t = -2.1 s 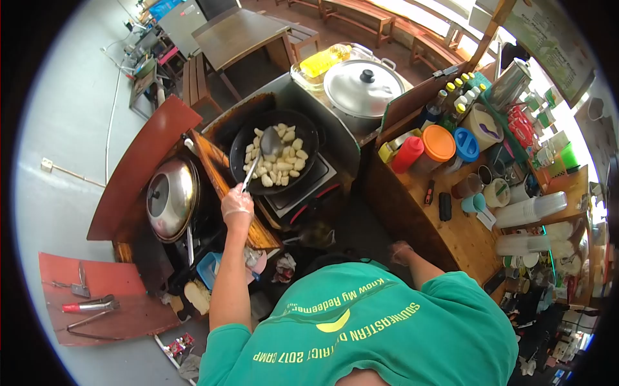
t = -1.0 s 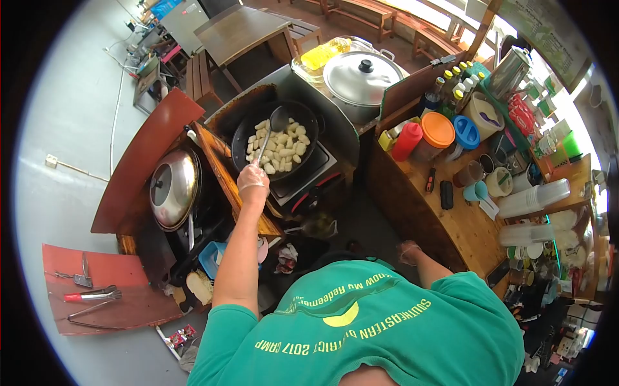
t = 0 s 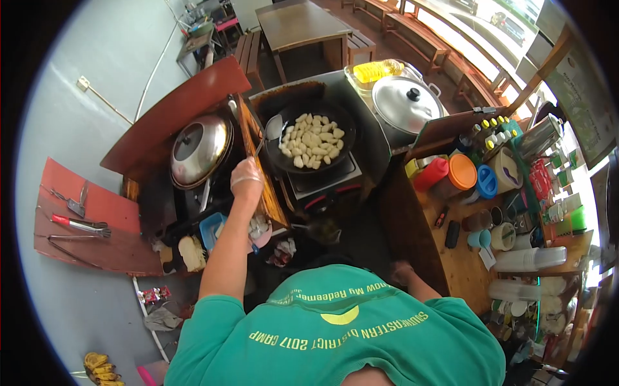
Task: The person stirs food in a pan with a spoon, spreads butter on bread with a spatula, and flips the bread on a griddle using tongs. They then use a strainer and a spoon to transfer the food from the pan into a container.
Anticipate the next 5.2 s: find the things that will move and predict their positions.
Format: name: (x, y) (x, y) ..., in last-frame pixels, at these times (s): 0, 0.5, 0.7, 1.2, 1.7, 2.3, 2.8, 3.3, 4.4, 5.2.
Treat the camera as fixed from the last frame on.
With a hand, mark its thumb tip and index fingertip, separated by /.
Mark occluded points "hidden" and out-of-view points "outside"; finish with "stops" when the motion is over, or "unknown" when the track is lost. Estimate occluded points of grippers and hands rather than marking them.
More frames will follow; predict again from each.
metal cooking spoon with pink handle: (264, 142) (292, 167) (293, 153) (288, 136) (298, 139) (276, 130) (301, 141) (302, 137) (275, 144) (291, 163)
left hand: (256, 165)/(253, 163) (271, 177)/(275, 178) (275, 174)/(276, 169) (277, 159)/(275, 154) (277, 160)/(276, 155) (267, 151)/(265, 151) (288, 152)/(289, 152) (281, 157)/(282, 152) (258, 172)/(257, 171) (252, 223)/(249, 218)
right hand: (393, 272)/(393, 271) (390, 275)/(392, 270) (391, 277)/(394, 273) (392, 272)/(393, 267) (393, 274)/(396, 269) (390, 267)/(392, 261) (388, 263)/(390, 257) (388, 268)/(391, 263) (387, 269)/(391, 267) (365, 254)/(364, 252)

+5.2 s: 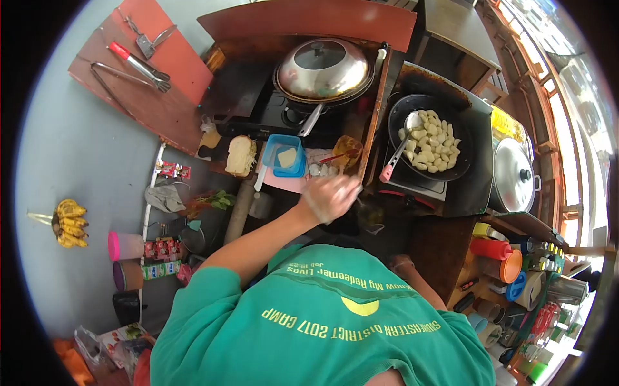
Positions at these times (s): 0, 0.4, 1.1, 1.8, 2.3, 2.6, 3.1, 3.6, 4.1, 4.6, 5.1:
small red spatula: (335, 157) (335, 157) (335, 157) (335, 157) (335, 157) (335, 157) (333, 156) (331, 154) (329, 152) (222, 153) (219, 80)
left hand: (352, 187)/(352, 180) (230, 161)/(229, 160) (237, 144)/(236, 143) (248, 149)/(249, 134) (239, 151)/(238, 142) (318, 159)/(322, 152) (334, 152)/(333, 153) (333, 148)/(333, 147) (324, 154)/(327, 150) (216, 165)/(219, 162) (210, 87)/(212, 84)
right hand: (391, 264)/(391, 261) (351, 232)/(352, 232) (251, 162)/(257, 156) (250, 157)/(253, 156) (245, 177)/(247, 176) (318, 212)/(315, 205) (390, 262)/(390, 262) (390, 294)/(390, 291) (390, 301)/(389, 297) (378, 247)/(375, 249) (311, 268)/(315, 268)

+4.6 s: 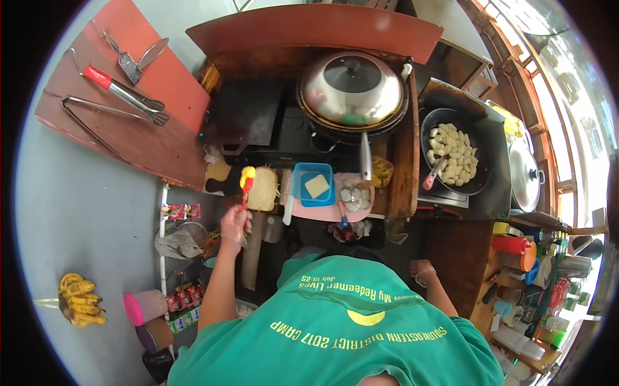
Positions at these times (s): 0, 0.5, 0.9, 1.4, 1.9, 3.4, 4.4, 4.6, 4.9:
small red spatula: (246, 193) (223, 104) (217, 117) (227, 118) (237, 104) (238, 152) (254, 190) (261, 205) (337, 192)
left hand: (245, 209)/(246, 205) (213, 113)/(216, 109) (209, 126)/(211, 124) (214, 129)/(217, 124) (226, 112)/(229, 110) (220, 161)/(224, 158) (237, 196)/(242, 193) (241, 210)/(247, 206) (325, 198)/(329, 195)
right hand: (412, 260)/(409, 262) (355, 292)/(357, 291) (340, 310)/(342, 310) (338, 299)/(340, 298) (333, 313)/(334, 311) (333, 284)/(334, 283) (335, 297)/(336, 296) (338, 305)/(338, 304) (358, 308)/(357, 305)

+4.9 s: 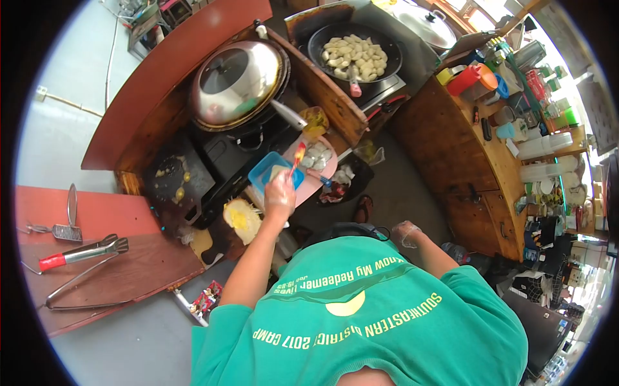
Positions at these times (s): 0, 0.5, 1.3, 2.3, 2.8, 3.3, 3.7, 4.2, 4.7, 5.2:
small red spatula: (295, 164) (306, 147) (319, 126) (225, 232) (221, 231) (216, 218) (215, 219) (215, 223) (232, 239) (222, 235)
left hand: (290, 176)/(291, 172) (320, 122)/(315, 123) (318, 127)/(320, 126) (217, 246)/(220, 238) (210, 238)/(215, 230) (209, 231)/(213, 222) (207, 230)/(212, 221) (207, 229)/(213, 221) (216, 241)/(224, 235) (212, 247)/(217, 239)
right hand: (402, 234)/(399, 233) (441, 229)/(442, 231) (438, 209)/(437, 211) (383, 210)/(383, 212) (376, 232)/(378, 233) (382, 229)/(382, 231) (376, 230)/(375, 233) (382, 237)/(384, 239) (376, 236)/(378, 239) (377, 238)/(379, 237)

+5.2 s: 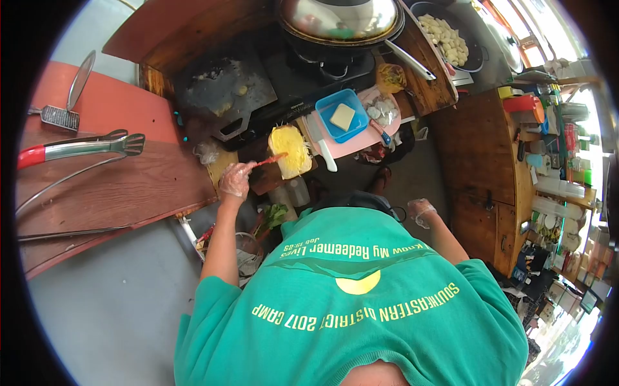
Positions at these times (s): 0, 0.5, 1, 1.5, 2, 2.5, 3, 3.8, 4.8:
small red spatula: (269, 160) (276, 155) (290, 156) (293, 182) (387, 90) (388, 88) stops
metal tongs with red handle: (77, 148) (77, 148) (77, 148) (77, 148) (77, 148) (77, 148) (77, 148) (72, 148) (297, 240)
left hand: (248, 173)/(257, 164) (257, 169)/(264, 158) (270, 171)/(277, 161) (294, 200)/(293, 193) (390, 104)/(391, 101) (399, 98)/(393, 89) (145, 155)/(129, 169) (49, 158)/(46, 148) (318, 252)/(317, 252)
right hand: (411, 209)/(412, 209) (412, 209)/(412, 209) (424, 200)/(423, 200) (456, 192)/(456, 192) (478, 195)/(476, 195) (461, 211)/(458, 209) (436, 173)/(433, 169) (428, 180)/(426, 179) (435, 165)/(433, 168)

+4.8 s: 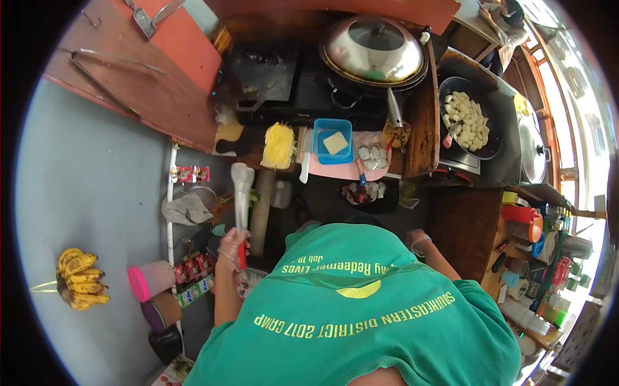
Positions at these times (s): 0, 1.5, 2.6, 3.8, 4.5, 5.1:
cheese sandwich: (279, 146) (280, 145) (242, 84) (254, 60) stops
metal tongs with red handle: (241, 214) (275, 181) (237, 125) (223, 130) (231, 111) (244, 99)
left hand: (245, 228)/(245, 229) (278, 190)/(281, 191) (232, 135)/(237, 136) (219, 136)/(222, 139) (226, 118)/(228, 121) (236, 102)/(241, 108)
right hand: (406, 235)/(403, 236) (437, 242)/(440, 246) (383, 233)/(382, 231) (372, 235)/(373, 235) (370, 246)/(369, 244) (367, 241)/(368, 241)

